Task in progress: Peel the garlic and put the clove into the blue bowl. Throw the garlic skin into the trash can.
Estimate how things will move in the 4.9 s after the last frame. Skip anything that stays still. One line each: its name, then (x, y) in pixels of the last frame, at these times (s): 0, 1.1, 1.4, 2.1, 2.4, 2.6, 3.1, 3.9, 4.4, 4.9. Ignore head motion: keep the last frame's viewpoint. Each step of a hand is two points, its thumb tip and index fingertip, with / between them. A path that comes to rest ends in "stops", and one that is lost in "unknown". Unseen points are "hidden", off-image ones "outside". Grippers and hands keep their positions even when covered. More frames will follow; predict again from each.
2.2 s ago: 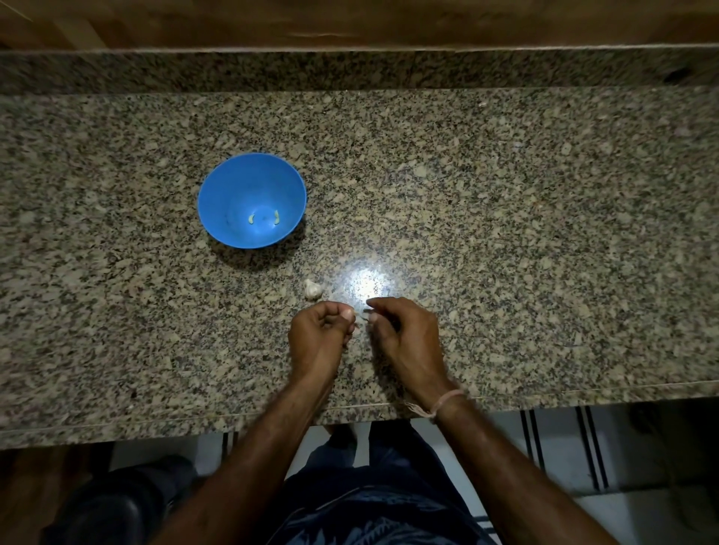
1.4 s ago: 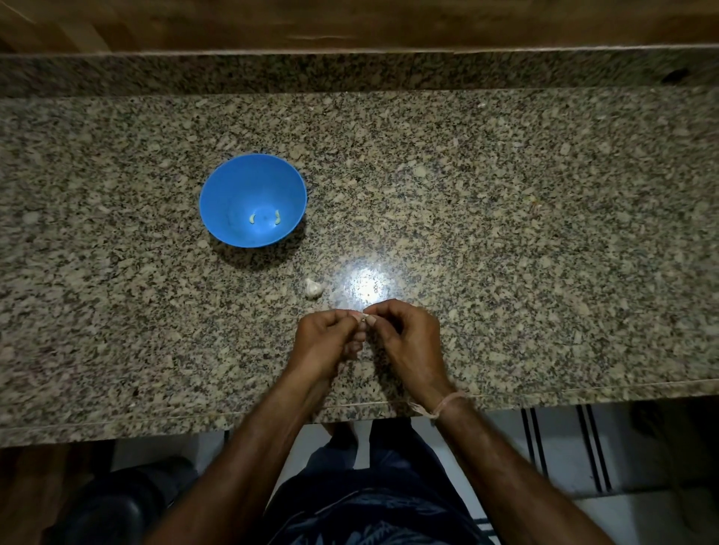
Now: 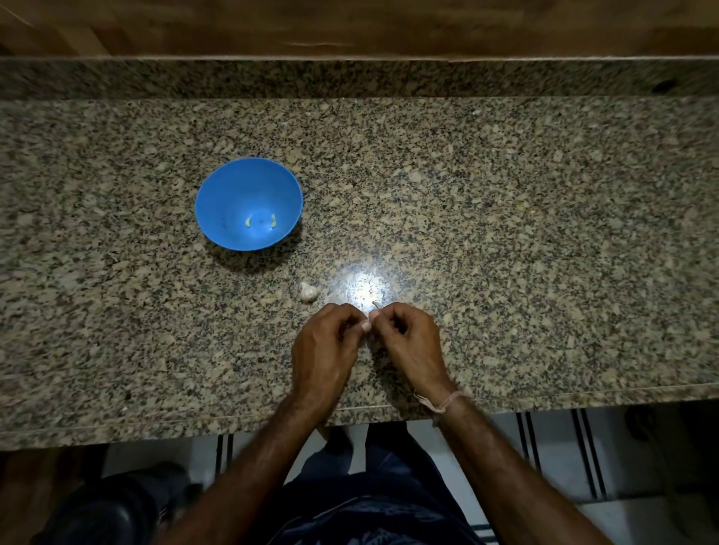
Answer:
small garlic clove: (367, 323) (307, 320) hidden hidden hidden hidden hidden hidden hidden hidden
bits of garlic skin: hidden (358, 320) (358, 320) (357, 327) (357, 348) (326, 365) (314, 386) (316, 399) outside outside
left hand: (363, 318)/(364, 319) (304, 318)/(304, 320) (302, 332)/(287, 315) (347, 319)/(365, 318) (341, 325)/(355, 323) (311, 343)/(325, 343) (296, 359)/(312, 365) (296, 372)/(312, 383) outside outside
right hand: (372, 311)/(370, 326) (379, 315)/(378, 294) (364, 339)/(362, 304) (369, 322)/(362, 326) (374, 320)/(370, 317) (391, 320)/(389, 284) (361, 348)/(351, 303) (341, 361)/(340, 368) outside outside

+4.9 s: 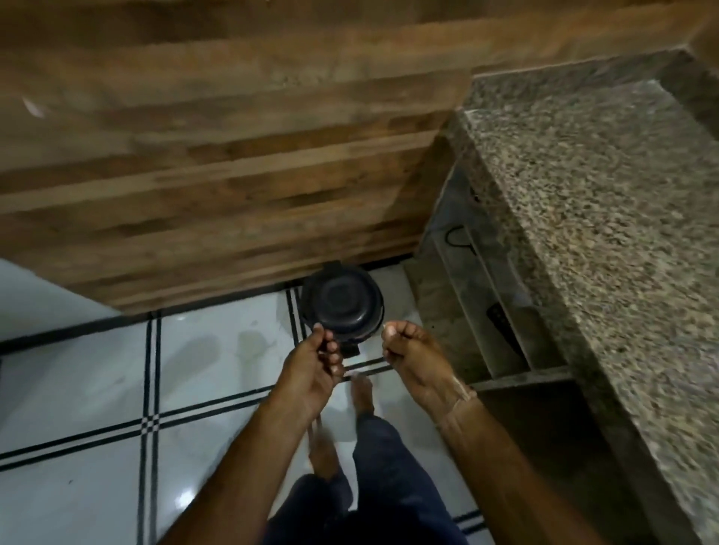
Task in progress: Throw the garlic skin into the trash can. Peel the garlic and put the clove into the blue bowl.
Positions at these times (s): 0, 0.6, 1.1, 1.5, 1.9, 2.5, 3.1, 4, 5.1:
left hand: (322, 328)/(331, 339) (311, 290)/(315, 291) (325, 282)/(334, 295) (344, 270)/(351, 280) (367, 247)/(357, 245) (618, 414)/(608, 371) outside outside outside
right hand: (383, 336)/(383, 334) (348, 291)/(345, 286) (352, 293)/(353, 296) (341, 267)/(333, 282) (379, 260)/(373, 260) (666, 444)/(657, 419) outside outside outside

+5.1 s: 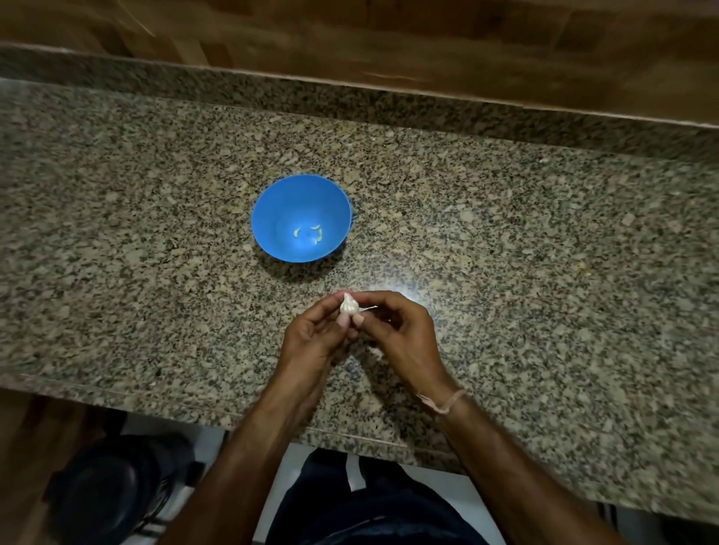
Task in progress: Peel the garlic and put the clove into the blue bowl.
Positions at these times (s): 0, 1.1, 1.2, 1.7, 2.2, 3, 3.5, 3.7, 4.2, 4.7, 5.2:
garlic bulb: (349, 306) (358, 311) (358, 310) (359, 314) (357, 318) (331, 319) (329, 326) stops
small garlic clove: hidden hidden hidden hidden hidden (368, 357) (359, 362) (359, 362) (360, 360) (344, 348) (340, 356)
left hand: (348, 316)/(350, 295) (358, 318)/(360, 299) (358, 318)/(359, 301) (361, 323)/(360, 308) (357, 322)/(360, 314) (342, 323)/(336, 313) (327, 344)/(313, 310) (328, 359)/(314, 338) (332, 358)/(325, 342) (339, 342)/(344, 350) (337, 345)/(341, 354)
right hand: (358, 316)/(357, 298) (372, 322)/(373, 308) (371, 321)/(372, 310) (373, 323)/(371, 316) (365, 329)/(366, 320) (372, 358)/(366, 361) (365, 361)/(362, 362) (363, 363)/(361, 366) (373, 365)/(361, 366) (344, 355)/(347, 353) (343, 350)/(342, 361)

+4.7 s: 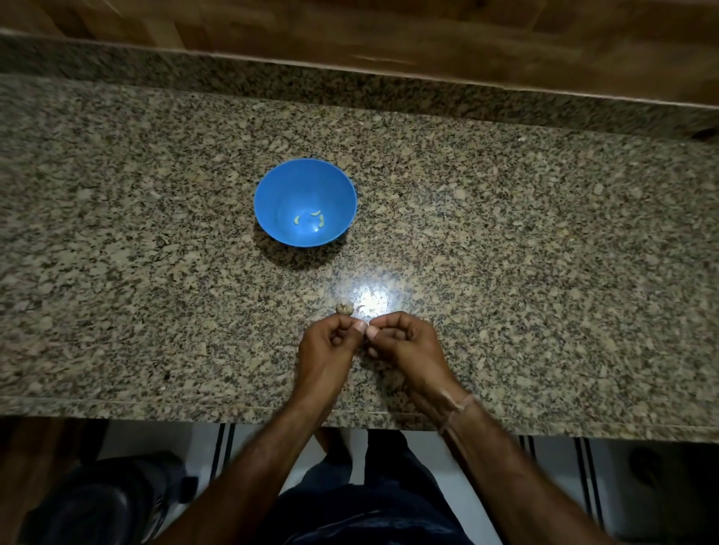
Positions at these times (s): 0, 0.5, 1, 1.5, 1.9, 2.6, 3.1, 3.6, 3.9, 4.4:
small garlic clove: (366, 327) (364, 335) (366, 337) (370, 342) (379, 330) (384, 329) (381, 325) (387, 337) (381, 332) (379, 329)
left hand: (360, 321)/(366, 329) (359, 324)/(364, 333) (361, 323)/(364, 333) (363, 328)/(362, 338) (374, 325)/(369, 339) (375, 323)/(371, 341) (375, 316)/(375, 336) (380, 331)/(379, 339) (377, 322)/(377, 336) (371, 322)/(374, 327)
right hand: (367, 333)/(369, 331) (367, 328)/(367, 339) (370, 327)/(368, 340) (373, 332)/(372, 349) (389, 319)/(394, 344) (389, 319)/(392, 343) (385, 319)/(381, 334) (391, 323)/(385, 350) (387, 322)/(386, 334) (384, 324)/(383, 329)

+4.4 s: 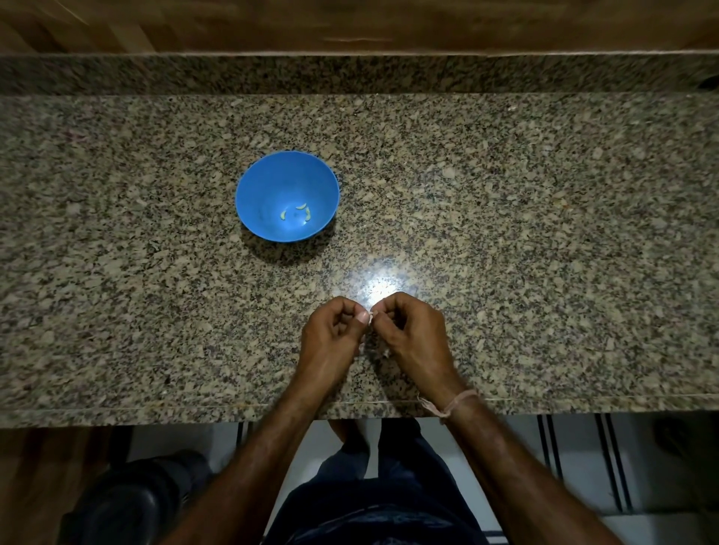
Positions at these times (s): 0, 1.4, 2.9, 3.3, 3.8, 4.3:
small garlic clove: (370, 318) (364, 317) (374, 311) (374, 309) (317, 319) hidden
left hand: (361, 312)/(364, 317) (355, 304)/(359, 319) (370, 306)/(367, 316) (369, 309)/(375, 297) (315, 322)/(315, 314) (362, 336)/(362, 324)
right hand: (374, 313)/(373, 318) (371, 316)/(366, 322) (387, 304)/(384, 307) (379, 306)/(376, 312) (402, 325)/(395, 308) (380, 340)/(372, 319)

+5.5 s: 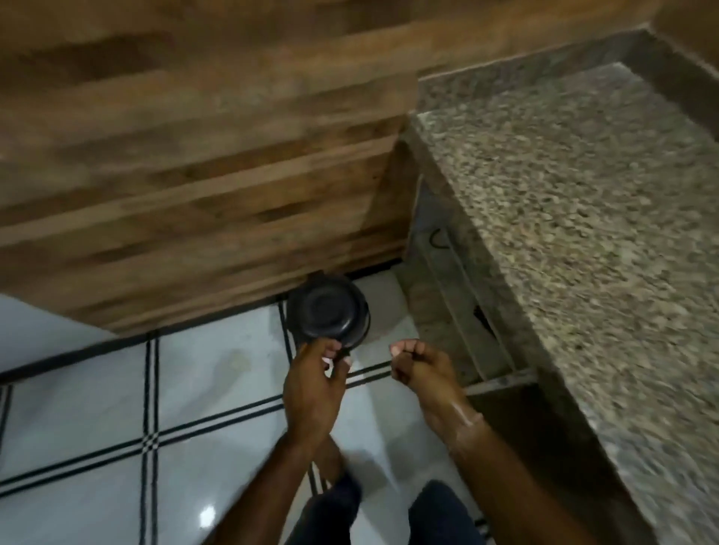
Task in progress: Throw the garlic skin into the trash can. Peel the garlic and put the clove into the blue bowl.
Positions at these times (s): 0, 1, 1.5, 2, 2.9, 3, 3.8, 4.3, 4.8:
bits of garlic skin: (397, 353) (326, 315) hidden hidden hidden hidden hidden hidden hidden
left hand: (347, 359)/(341, 349) (300, 319)/(296, 318) (320, 307)/(309, 300) (323, 246)/(322, 243) outside outside outside outside outside
right hand: (392, 356)/(392, 357) (329, 321)/(324, 318) (325, 304)/(329, 304) (318, 274)/(338, 273) outside outside outside outside outside

